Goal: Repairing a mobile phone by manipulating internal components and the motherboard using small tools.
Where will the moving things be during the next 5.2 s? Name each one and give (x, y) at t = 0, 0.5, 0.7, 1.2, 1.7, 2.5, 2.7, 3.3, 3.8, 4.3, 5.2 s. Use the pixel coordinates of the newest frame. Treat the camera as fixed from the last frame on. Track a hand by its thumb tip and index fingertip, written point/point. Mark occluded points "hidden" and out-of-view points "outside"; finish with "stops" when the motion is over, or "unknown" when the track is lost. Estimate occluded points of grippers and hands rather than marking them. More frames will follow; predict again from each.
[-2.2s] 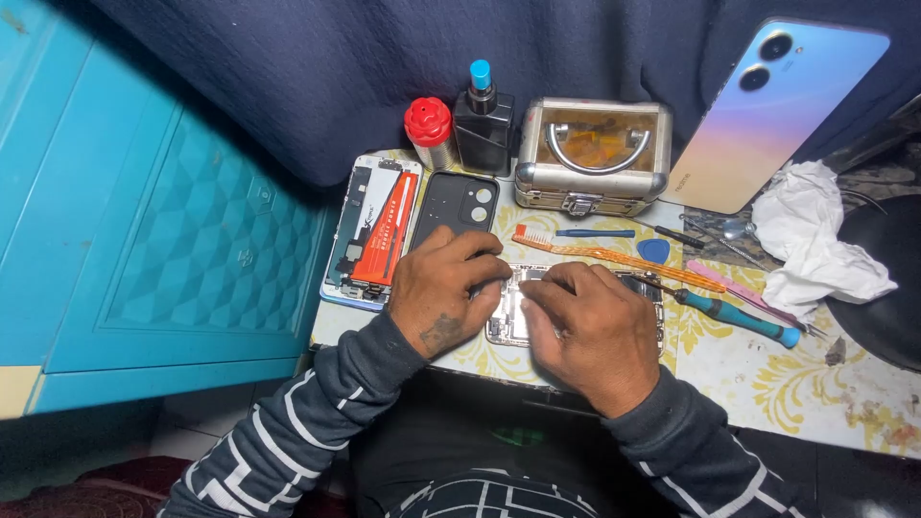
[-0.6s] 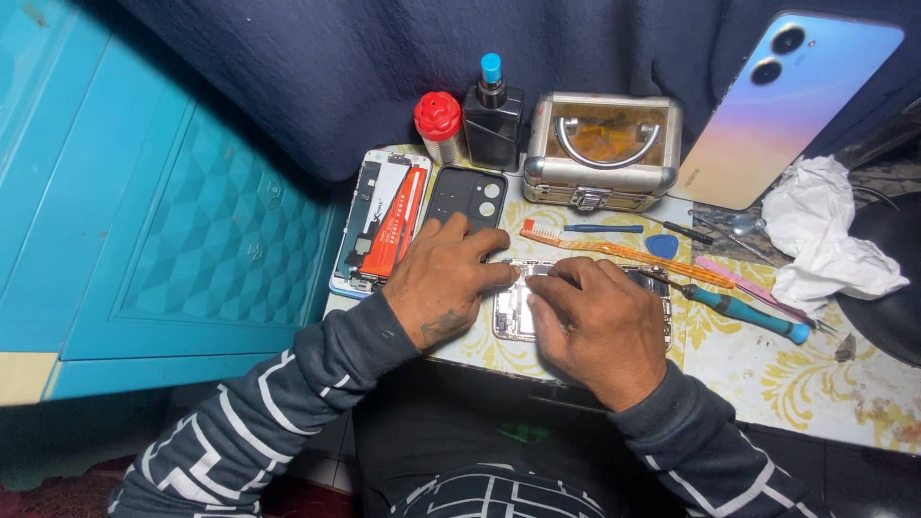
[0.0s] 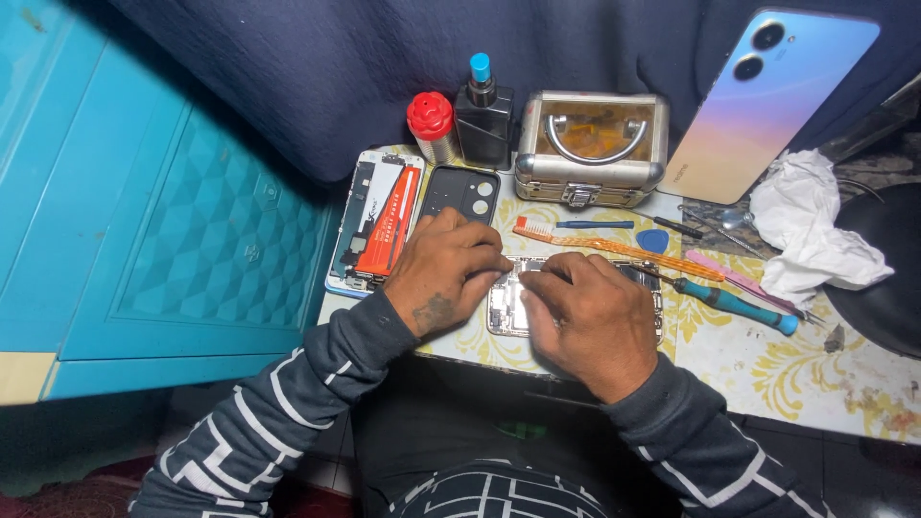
left hand: (497, 272)/(500, 273) (498, 265)/(502, 257) (498, 267)/(500, 261) (499, 263)/(497, 264) (498, 255)/(493, 255) (502, 260)/(496, 262) (507, 263)/(498, 262) (498, 277)/(497, 267) (497, 277)/(502, 274) stops

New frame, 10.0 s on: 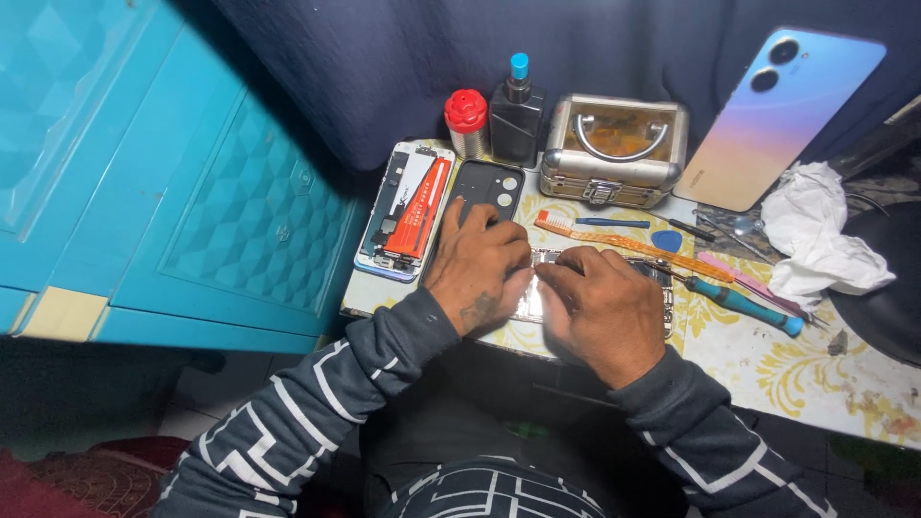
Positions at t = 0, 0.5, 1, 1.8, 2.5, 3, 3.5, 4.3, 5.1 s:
left hand: (530, 269)/(523, 269) (527, 267)/(525, 265) (510, 269)/(518, 258) (514, 261)/(515, 257) (514, 262)/(523, 258) (509, 273)/(525, 266) (510, 271)/(523, 263) (511, 262)/(515, 259) (506, 261)/(514, 260)
right hand: (548, 281)/(546, 277) (549, 283)/(547, 279) (547, 281)/(547, 279) (550, 278)/(546, 274) (549, 281)/(547, 276) (552, 281)/(546, 276) (552, 280)/(546, 275) (549, 283)/(544, 273) (547, 254)/(544, 253)

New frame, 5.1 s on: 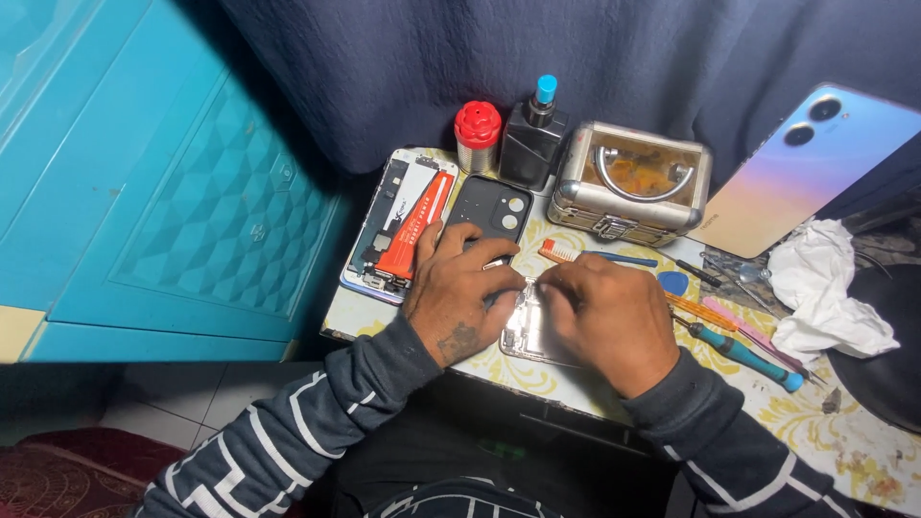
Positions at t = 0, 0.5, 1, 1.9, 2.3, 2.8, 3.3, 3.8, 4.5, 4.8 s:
left hand: (508, 291)/(516, 290) (512, 290)/(516, 288) (512, 290)/(516, 288) (510, 292)/(521, 292) (510, 295)/(524, 291) (509, 306)/(525, 294) (509, 307)/(527, 296) (519, 312)/(527, 298) (527, 324)/(525, 301) (522, 315)/(523, 288)

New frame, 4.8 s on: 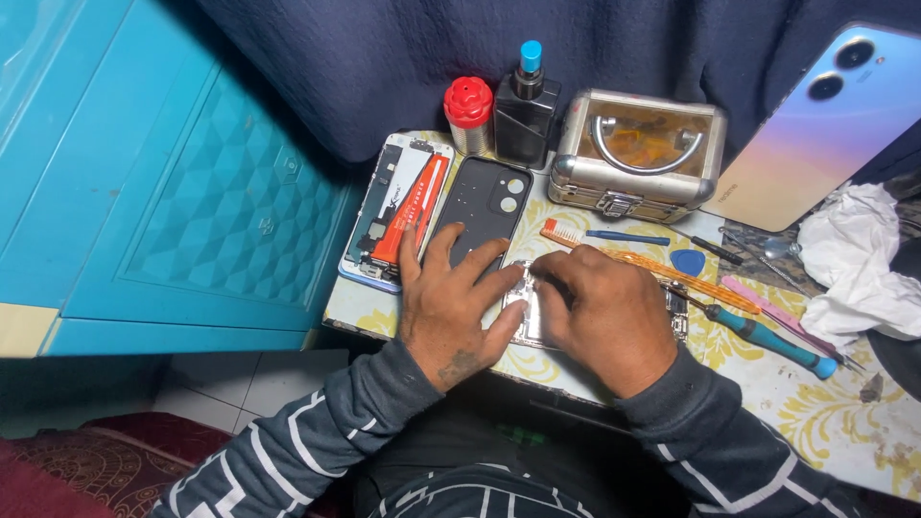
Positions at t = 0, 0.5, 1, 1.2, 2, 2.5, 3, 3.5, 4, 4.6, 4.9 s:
left hand: (519, 302)/(519, 273) (518, 301)/(514, 277) (517, 301)/(519, 275) (519, 298)/(524, 275) (538, 305)/(531, 281) (520, 288)/(526, 278) (514, 285)/(523, 268) stops
right hand: (546, 283)/(542, 272) (550, 295)/(531, 284) (548, 302)/(530, 283) (547, 301)/(530, 282) (555, 302)/(540, 295) (566, 298)/(544, 298) stops

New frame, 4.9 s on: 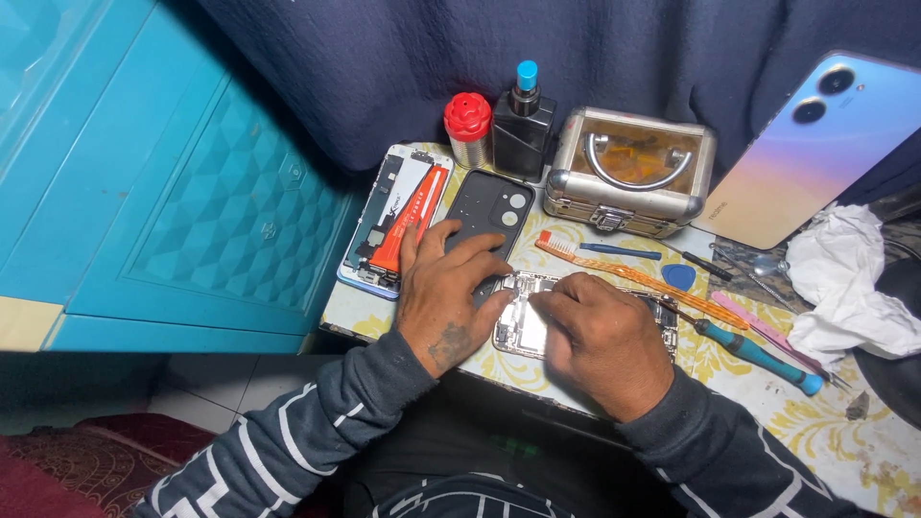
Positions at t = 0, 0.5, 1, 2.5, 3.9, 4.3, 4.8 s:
left hand: (505, 292)/(506, 274) (495, 305)/(507, 294) (507, 299)/(505, 293) (508, 296)/(510, 290) (509, 300)/(512, 290) (507, 299)/(515, 292) (508, 286)/(514, 285)

